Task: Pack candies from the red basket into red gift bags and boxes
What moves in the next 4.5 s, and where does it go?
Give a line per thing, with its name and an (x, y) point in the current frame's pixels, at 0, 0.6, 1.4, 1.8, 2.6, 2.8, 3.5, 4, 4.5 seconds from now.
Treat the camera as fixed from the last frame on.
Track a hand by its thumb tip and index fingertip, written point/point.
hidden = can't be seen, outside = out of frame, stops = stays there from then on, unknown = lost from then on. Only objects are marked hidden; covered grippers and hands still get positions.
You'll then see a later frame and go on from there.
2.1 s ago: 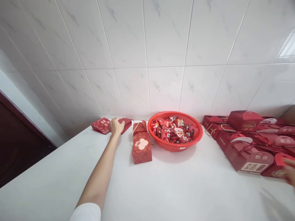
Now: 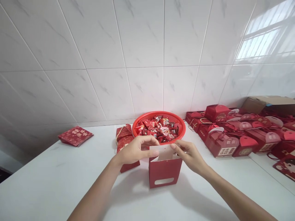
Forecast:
red gift bag with oval window: (165, 168) (157, 175) stops
handful of red and white candy packets: hidden hidden (157, 128) (152, 124) stops
left hand: (159, 150)/(158, 148) (158, 149)/(153, 152) (163, 131)/(160, 130) (152, 119)/(150, 122) (154, 120)/(149, 124) stops
right hand: (170, 146)/(173, 156) (164, 133)/(164, 129) (158, 134)/(158, 131) (165, 129)/(162, 127) (163, 123)/(162, 120) (164, 129)/(163, 125) (169, 145)/(169, 141) (163, 128)/(168, 129) (167, 145)/(164, 142)

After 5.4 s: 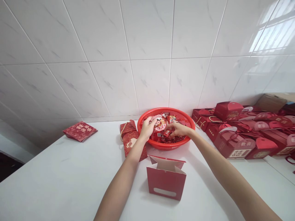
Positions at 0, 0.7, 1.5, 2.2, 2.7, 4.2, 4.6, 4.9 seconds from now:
red gift bag with oval window: (166, 179) (166, 179) (166, 179) (166, 177) (169, 174) (174, 173) stops
handful of red and white candy packets: (159, 123) (159, 122) (163, 122) (182, 127) (171, 144) (172, 149) hidden hidden
left hand: (160, 118)/(156, 121) (160, 118)/(156, 120) (164, 117)/(162, 120) (164, 156)/(166, 162) (170, 164)/(165, 153) (167, 160)/(165, 156) (167, 164)/(168, 153) (168, 164)/(168, 154)
right hand: (170, 138)/(164, 133) (166, 135)/(165, 122) (166, 123)/(167, 117) (181, 124)/(185, 124) (169, 140)/(171, 139) (161, 147)/(167, 147) (160, 140)/(170, 143) (160, 141)/(166, 143)

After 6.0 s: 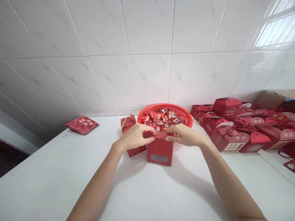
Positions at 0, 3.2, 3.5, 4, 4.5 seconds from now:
red flower gift box with rope handle: (135, 145) (135, 145) (135, 145) (135, 145) (149, 133)
red flower gift box with rope handle: (128, 122) (128, 122) (128, 124) (120, 109) (132, 121)
left hand: (153, 138)/(155, 137) (103, 153)/(94, 148) (124, 124)/(121, 123) (103, 105)/(108, 102) (133, 119)/(138, 119)
right hand: (166, 138)/(175, 138) (192, 181)/(191, 186) (189, 187)/(184, 186) (137, 179)/(125, 170) (154, 142)/(152, 144)

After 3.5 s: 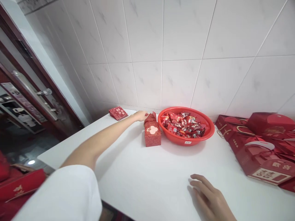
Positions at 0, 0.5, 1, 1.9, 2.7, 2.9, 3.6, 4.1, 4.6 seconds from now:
red flower gift box with rope handle: (153, 134) (153, 134) (166, 128) (171, 159) (167, 156) (165, 156) (174, 155) (178, 159) (178, 158)
red flower gift box with rope handle: (150, 118) (146, 104) (154, 116) stops
left hand: (147, 118)/(145, 116) (135, 99)/(139, 97) (155, 113)/(159, 114) (173, 143)/(169, 151) (172, 144)/(169, 144) (169, 144)/(173, 149) (165, 148)/(183, 141) (171, 147)/(178, 138) (176, 149)/(181, 141)
right hand: (195, 190)/(189, 187) (149, 164)/(141, 154) (169, 137)/(167, 139) (174, 152)/(173, 149) (177, 159)/(178, 165) (173, 159)/(174, 165) (178, 155)/(183, 160) (188, 154)/(189, 160) (195, 128)/(190, 125)

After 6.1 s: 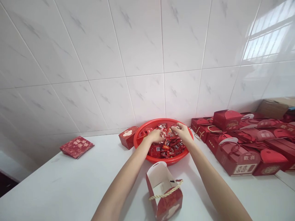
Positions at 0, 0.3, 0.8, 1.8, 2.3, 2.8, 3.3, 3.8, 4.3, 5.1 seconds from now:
left hand: (164, 137)/(166, 135) (163, 133)/(164, 137) (160, 136)/(165, 133) (169, 124)/(170, 123) (163, 138)/(165, 134) (160, 135)/(162, 137) (164, 144)/(167, 140) (167, 134)/(165, 137) (163, 134)/(167, 131) (165, 141)/(163, 142)
right hand: (169, 127)/(174, 129) (171, 124)/(174, 126) (177, 122)/(178, 124) (174, 124)/(175, 125) (176, 123)/(177, 123) stops

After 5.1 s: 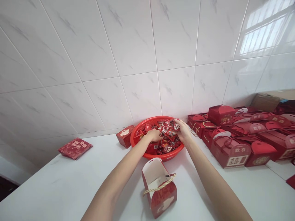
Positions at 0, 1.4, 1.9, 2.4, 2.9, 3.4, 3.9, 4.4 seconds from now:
handful of red wrapped candies: (173, 127) (176, 120) (179, 119) (180, 120) (175, 126) (175, 126) (163, 146) (151, 166)
left hand: (162, 139)/(160, 139) (165, 152)/(167, 150) (169, 148)/(171, 146) (156, 140)/(162, 131) (162, 152)/(168, 149) (163, 142)/(165, 142) (150, 168)/(150, 173) (144, 183)/(146, 182)
right hand: (173, 119)/(174, 120) (176, 112)/(174, 113) (179, 112)/(177, 113) (179, 114)/(178, 117) (172, 121)/(171, 124) (173, 122)/(173, 127) (156, 142)/(166, 148) (145, 168)/(155, 172)

